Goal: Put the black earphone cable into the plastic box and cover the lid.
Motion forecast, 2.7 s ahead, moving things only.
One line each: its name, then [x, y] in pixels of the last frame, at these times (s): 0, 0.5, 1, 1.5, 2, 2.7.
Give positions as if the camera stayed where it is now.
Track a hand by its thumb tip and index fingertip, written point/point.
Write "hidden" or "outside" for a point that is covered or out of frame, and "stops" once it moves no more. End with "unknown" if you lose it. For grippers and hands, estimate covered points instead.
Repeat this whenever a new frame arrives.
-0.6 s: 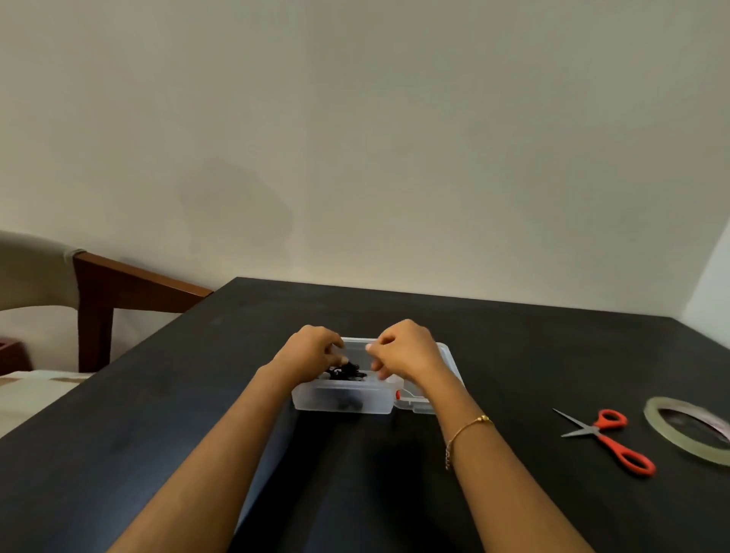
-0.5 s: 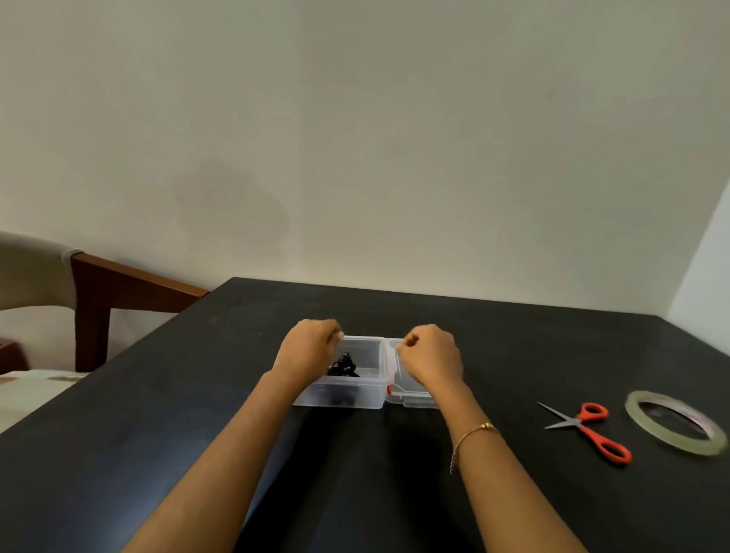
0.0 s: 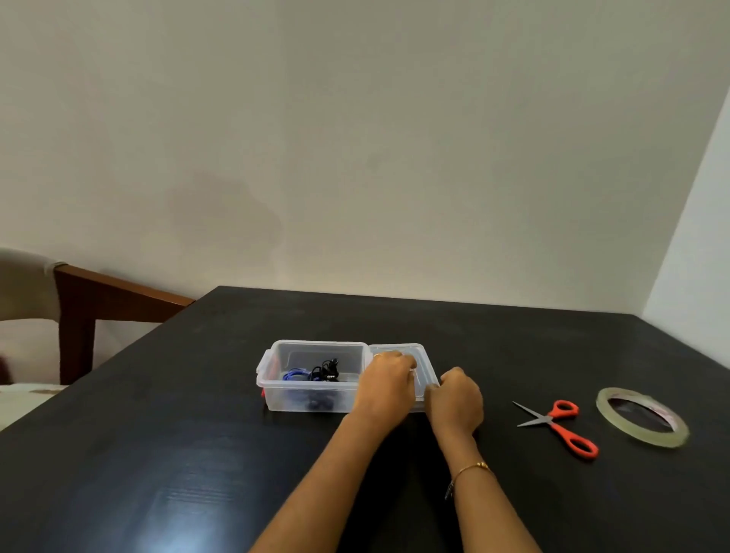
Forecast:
clear plastic lid: [406, 372] [376, 334] [319, 351] [313, 361] [317, 362] [367, 350]
clear plastic box with red latches: [316, 382] [316, 382] [316, 382] [316, 382] [316, 382] [368, 379]
left hand: [408, 362]/[409, 364] [332, 293]/[319, 289] [271, 338]/[267, 339] [263, 355]/[260, 359] [263, 354]/[245, 338] [353, 377]/[342, 336]
right hand: [435, 382]/[441, 383] [431, 332]/[425, 329] [361, 326]/[358, 327] [349, 341]/[356, 350] [359, 344]/[373, 353] [353, 373]/[356, 353]

